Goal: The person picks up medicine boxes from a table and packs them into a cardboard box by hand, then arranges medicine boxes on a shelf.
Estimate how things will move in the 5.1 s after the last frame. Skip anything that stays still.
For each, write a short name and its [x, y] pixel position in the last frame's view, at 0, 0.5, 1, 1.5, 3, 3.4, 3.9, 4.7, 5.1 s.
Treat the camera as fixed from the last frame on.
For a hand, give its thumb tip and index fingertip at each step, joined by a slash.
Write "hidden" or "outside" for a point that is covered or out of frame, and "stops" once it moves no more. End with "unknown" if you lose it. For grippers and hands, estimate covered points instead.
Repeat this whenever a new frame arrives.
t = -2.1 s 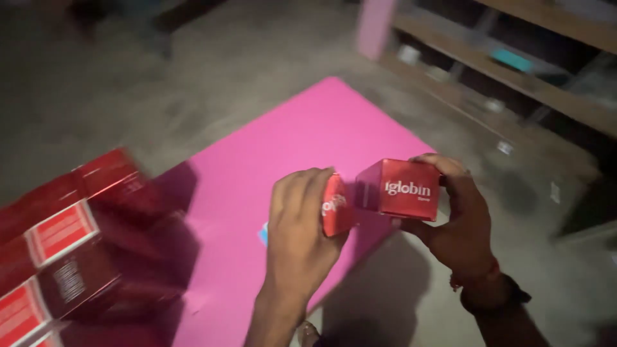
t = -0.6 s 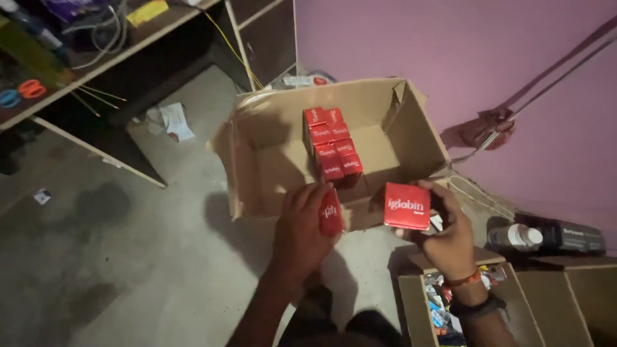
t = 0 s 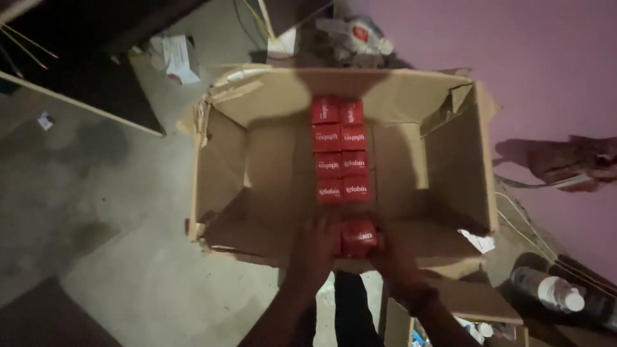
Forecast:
red iglobin syrup box: [330, 237] [325, 217] [325, 215] [306, 240] stops
red iglobin syrup box: [359, 236] [353, 215] [351, 211] hidden hidden hidden hidden hidden hidden
left hand: [332, 238]/[335, 220] [326, 229]/[318, 211] [326, 225]/[315, 219] [250, 252]/[243, 246] outside unknown
right hand: [369, 253]/[366, 222] [348, 217]/[350, 207] [351, 207]/[349, 208] [298, 200]/[293, 208] outside unknown

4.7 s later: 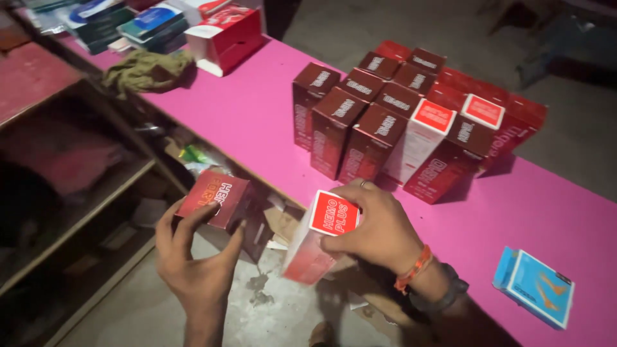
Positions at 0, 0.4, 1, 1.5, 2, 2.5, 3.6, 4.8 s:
maroon Hemo Forte box: [224, 209] [216, 247] [252, 181] [313, 181] [331, 191] outside hidden hidden
white and red Hemo Plus box: [321, 234] [406, 206] [471, 224] [443, 230] [409, 302] outside hidden hidden
left hand: [239, 227]/[212, 208] [232, 261]/[204, 243] [269, 204]/[242, 185] [323, 205]/[303, 182] [345, 225]/[325, 195] outside unknown
right hand: [326, 244]/[328, 202] [406, 229]/[429, 183] [468, 240]/[510, 206] [431, 236]/[459, 219] [425, 326]/[454, 282] outside unknown

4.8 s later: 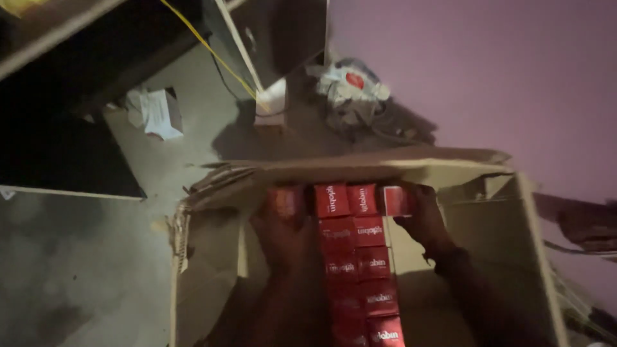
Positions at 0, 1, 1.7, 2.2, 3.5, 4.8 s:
maroon Hemo Forte box: [287, 204] [307, 202] stops
left hand: [310, 215]/[271, 191] [270, 277]/[269, 268] outside unknown
right hand: [395, 219]/[403, 180] [376, 252]/[375, 238] outside unknown

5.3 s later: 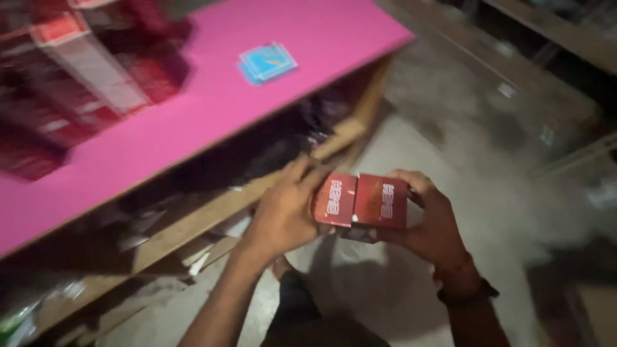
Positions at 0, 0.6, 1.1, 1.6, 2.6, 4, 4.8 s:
maroon Hemo Forte box: [335, 201] outside outside outside outside outside outside
maroon Hemo Forte box: [379, 205] outside outside outside outside outside outside
left hand: [332, 220]/[333, 164] outside outside outside outside outside [371, 218]/[357, 209]
right hand: [368, 231]/[388, 175] outside outside outside outside outside [417, 168]/[410, 174]

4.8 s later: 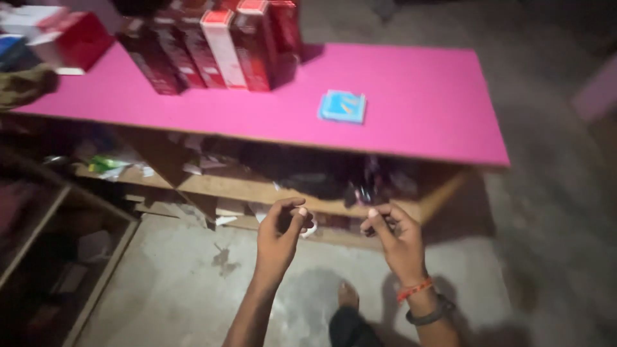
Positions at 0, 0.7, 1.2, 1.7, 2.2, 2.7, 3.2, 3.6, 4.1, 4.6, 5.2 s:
maroon Hemo Forte box: [202, 50] [202, 50] [202, 50] [200, 67] [197, 52] [209, 49] [360, 153] outside outside hidden outside
maroon Hemo Forte box: [254, 53] [254, 53] [254, 53] [249, 53] [246, 73] [260, 71] [399, 194] outside outside hidden outside
left hand: [303, 214]/[303, 205] [225, 77]/[203, 60] [199, 54]/[183, 16] [175, 62]/[171, 29] [189, 55]/[164, 3] [201, 52]/outside [336, 169]/[374, 101] outside outside unknown
right hand: [372, 213]/[367, 217] [287, 57]/[286, 58] [240, 56]/[248, 25] [225, 56]/[244, 18] [224, 74]/[245, 40] [234, 79]/[262, 44] [350, 191]/[421, 168] outside unknown

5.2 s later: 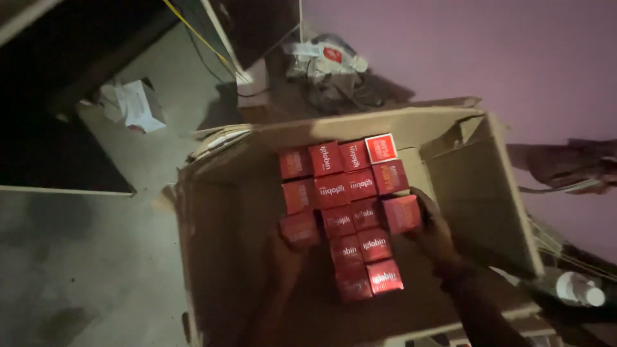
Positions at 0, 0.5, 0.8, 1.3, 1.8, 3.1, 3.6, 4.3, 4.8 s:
left hand: [313, 244]/[295, 222] [318, 227]/[308, 210] [302, 241]/[295, 234] [217, 345]/[213, 335] outside unknown
right hand: [406, 228]/[412, 197] [390, 212]/[393, 199] [396, 210]/[411, 207] [304, 301]/[301, 294] outside unknown

